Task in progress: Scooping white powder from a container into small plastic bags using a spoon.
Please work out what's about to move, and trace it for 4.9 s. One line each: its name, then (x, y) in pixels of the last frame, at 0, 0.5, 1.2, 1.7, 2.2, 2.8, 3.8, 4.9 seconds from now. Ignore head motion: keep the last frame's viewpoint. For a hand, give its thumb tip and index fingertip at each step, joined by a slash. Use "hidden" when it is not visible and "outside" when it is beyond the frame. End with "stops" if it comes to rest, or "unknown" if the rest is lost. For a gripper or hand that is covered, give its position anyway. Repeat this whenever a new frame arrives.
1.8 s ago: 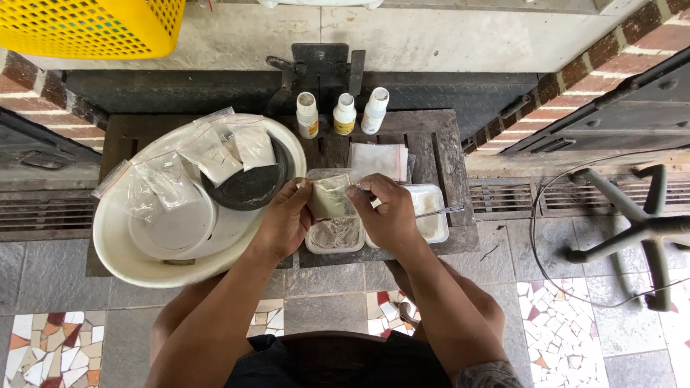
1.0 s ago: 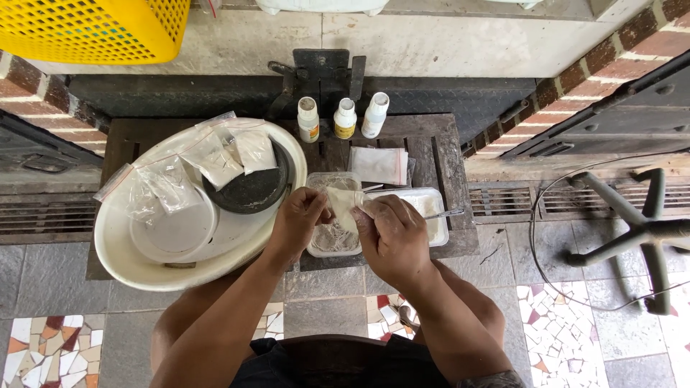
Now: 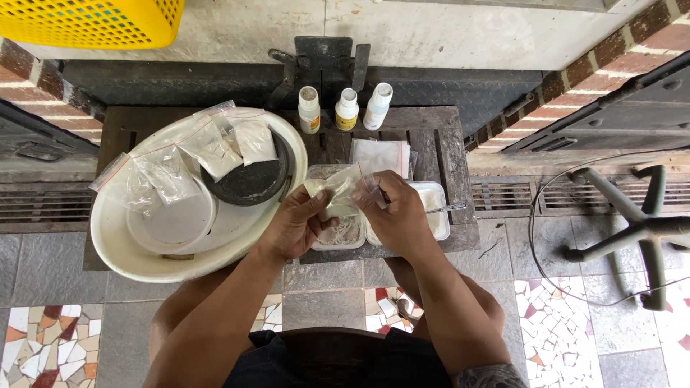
small clear zip bag of powder: (337, 189) (329, 184) (331, 187) (320, 200) (321, 187) (314, 180) stops
white plastic spoon: (372, 182) (372, 182) (372, 182) (372, 182) (372, 182) (364, 182) (358, 190) (360, 183)
left hand: (322, 195)/(326, 189) (309, 179)/(319, 176) (304, 174)/(318, 176) (305, 176)/(311, 188) (298, 169)/(299, 178) (290, 165)/(290, 171) stops
right hand: (353, 184)/(360, 189) (357, 182)/(364, 181) (355, 198)/(353, 195) (346, 219)/(329, 201) (371, 188)/(377, 158) (364, 187)/(366, 173) (350, 190)/(353, 186) (360, 181)/(363, 181)

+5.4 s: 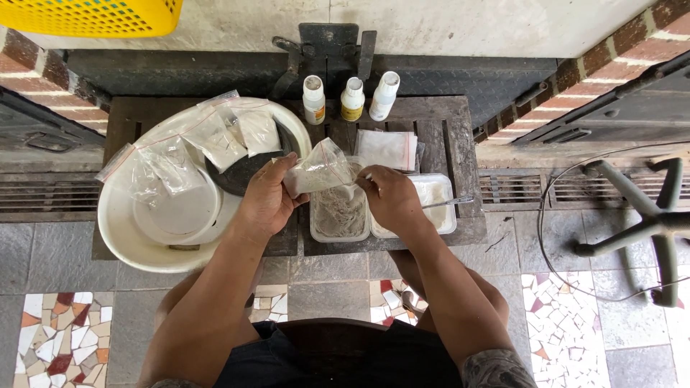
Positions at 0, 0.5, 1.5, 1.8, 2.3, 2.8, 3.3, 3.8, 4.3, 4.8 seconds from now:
small clear zip bag of powder: (320, 169) (319, 166) (309, 150) (313, 153) (323, 168) (325, 171) (333, 173) (330, 172) (323, 171) (316, 162)
white plastic spoon: (364, 178) (364, 176) (391, 163) (410, 157) (409, 155) (406, 156) (374, 172) (367, 171) (392, 158) (380, 161)
left hand: (295, 153)/(295, 164) (292, 151)/(295, 161) (275, 139)/(287, 148) (277, 139)/(290, 151) (293, 149)/(303, 161) (298, 152)/(307, 162) (302, 158)/(308, 173) (298, 156)/(310, 170) (293, 151)/(308, 162) (285, 146)/(298, 158)
right hand: (357, 178)/(360, 175) (362, 176)/(363, 175) (415, 152)/(410, 156) (456, 145)/(446, 152) (448, 145)/(442, 149) (447, 148)/(439, 152) (399, 168)/(395, 172) (400, 169)/(395, 168) (434, 156)/(424, 157) (407, 154)/(398, 158)

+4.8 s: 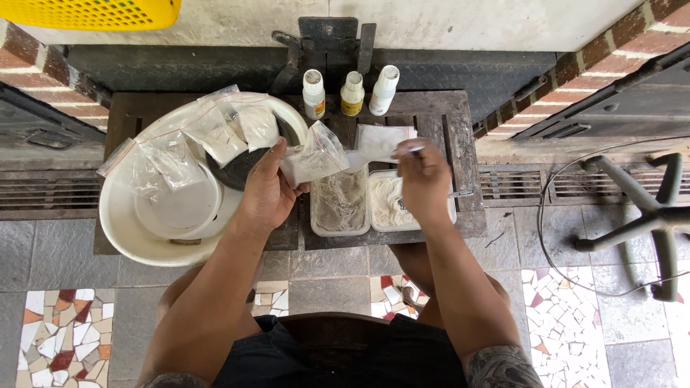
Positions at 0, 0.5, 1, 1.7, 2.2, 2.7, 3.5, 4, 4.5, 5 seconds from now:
small clear zip bag of powder: (316, 155) (313, 155) (313, 154) (313, 154) (312, 153) (308, 150) (322, 166) stops
white plastic spoon: (379, 154) (361, 170) (359, 167) (362, 167) (361, 166) (382, 156) (404, 147) (400, 149) (380, 157) (386, 153)
left hand: (285, 139)/(298, 151) (281, 135)/(297, 149) (281, 136)/(294, 148) (282, 135)/(296, 149) (280, 135)/(294, 147) (277, 135)/(291, 147) (297, 146)/(302, 157) (301, 145)/(305, 158) (299, 148)/(304, 163) (292, 143)/(307, 157)
right hand: (406, 147)/(397, 151) (371, 164)/(372, 162) (363, 168)/(365, 163) (368, 166)/(369, 165) (364, 166)/(366, 165) (405, 146)/(399, 149) (441, 135)/(436, 140) (436, 138)/(431, 144) (411, 152)/(408, 155) (421, 148)/(414, 150)

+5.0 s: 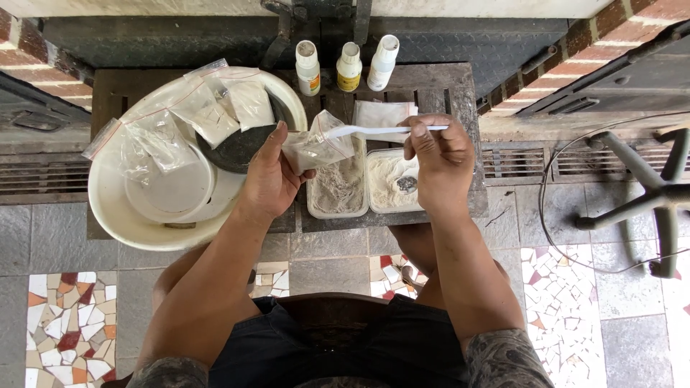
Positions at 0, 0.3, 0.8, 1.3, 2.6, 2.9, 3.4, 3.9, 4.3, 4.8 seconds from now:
small clear zip bag of powder: (318, 144) (303, 136) (304, 134) (329, 143) (342, 153) (343, 153) (342, 157) (345, 153) (340, 149) (324, 142)
white plastic spoon: (384, 130) (410, 117) (357, 156) hidden hidden hidden hidden hidden hidden hidden
left hand: (284, 122)/(301, 136) (263, 114)/(287, 129) (263, 114)/(291, 126) (304, 144)/(313, 130) (329, 171)/(330, 153) (320, 159)/(331, 151) (335, 176)/(336, 157) (341, 188)/(339, 157) (327, 163)/(331, 147) (272, 122)/(317, 131)
right hand: (421, 125)/(414, 127) (451, 115)/(444, 118) (363, 153)/(369, 132) (354, 158)/(361, 149) (373, 153)/(378, 158) (362, 154)/(374, 153) (364, 152)/(371, 161) (371, 148)/(379, 159) (369, 149)/(378, 157) (380, 142)/(405, 110)

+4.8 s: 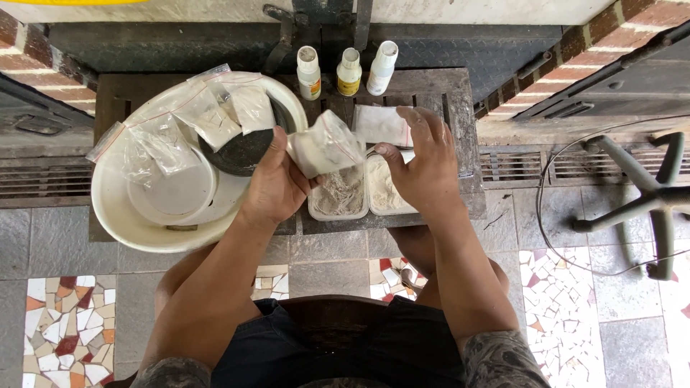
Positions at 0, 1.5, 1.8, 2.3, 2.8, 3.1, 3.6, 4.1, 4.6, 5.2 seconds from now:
small clear zip bag of powder: (325, 145) (301, 132) (301, 132) (301, 131) (299, 131) (299, 130) (296, 132) (305, 142) (314, 153) (319, 156)
white plastic spoon: hidden (350, 170) (353, 164) (360, 150) (358, 150) (357, 151) (369, 149) (410, 134) (405, 132) (396, 137)
left hand: (274, 126)/(318, 134) (253, 118)/(290, 126) (257, 118)/(287, 125) (253, 117)/(282, 127) (249, 114)/(283, 126) (248, 116)/(284, 127) (249, 114)/(280, 127) (269, 123)/(286, 133) (284, 128)/(300, 144) (289, 127)/(305, 143)
right hand: (379, 144)/(404, 113) (349, 162)/(352, 159) (353, 158)/(357, 154) (361, 150)/(365, 145) (360, 149)/(365, 144) (355, 153)/(359, 149) (384, 139)/(382, 140) (446, 116)/(438, 123) (442, 117)/(434, 123) (429, 123)/(422, 128)

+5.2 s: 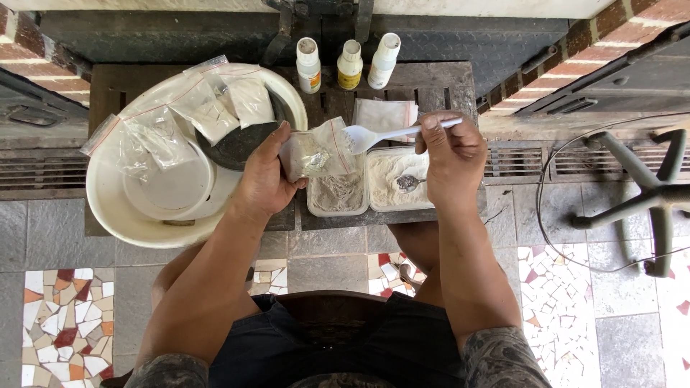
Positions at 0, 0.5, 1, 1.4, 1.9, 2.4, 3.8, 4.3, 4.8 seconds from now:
small clear zip bag of powder: (318, 151) (319, 147) (315, 142) (293, 126) (297, 128) (299, 130) (300, 130) (296, 128) (309, 142)
white plastic spoon: (397, 133) (376, 135) (386, 127) (398, 125) (348, 159) (349, 158) (354, 157) (395, 134) (409, 125)
left hand: (287, 121)/(304, 138) (277, 123)/(302, 135) (274, 121)/(299, 133) (248, 108)/(272, 121) (255, 109)/(276, 123) (256, 111)/(276, 124) (257, 114)/(277, 123) (254, 109)/(274, 122) (273, 119)/(289, 133)
right hand: (431, 118)/(424, 124) (406, 132)/(404, 129) (420, 128)/(416, 125) (430, 120)/(423, 124) (355, 154)/(356, 148) (356, 152)/(356, 148) (360, 148)/(359, 148) (424, 116)/(415, 119) (448, 113)/(442, 117)

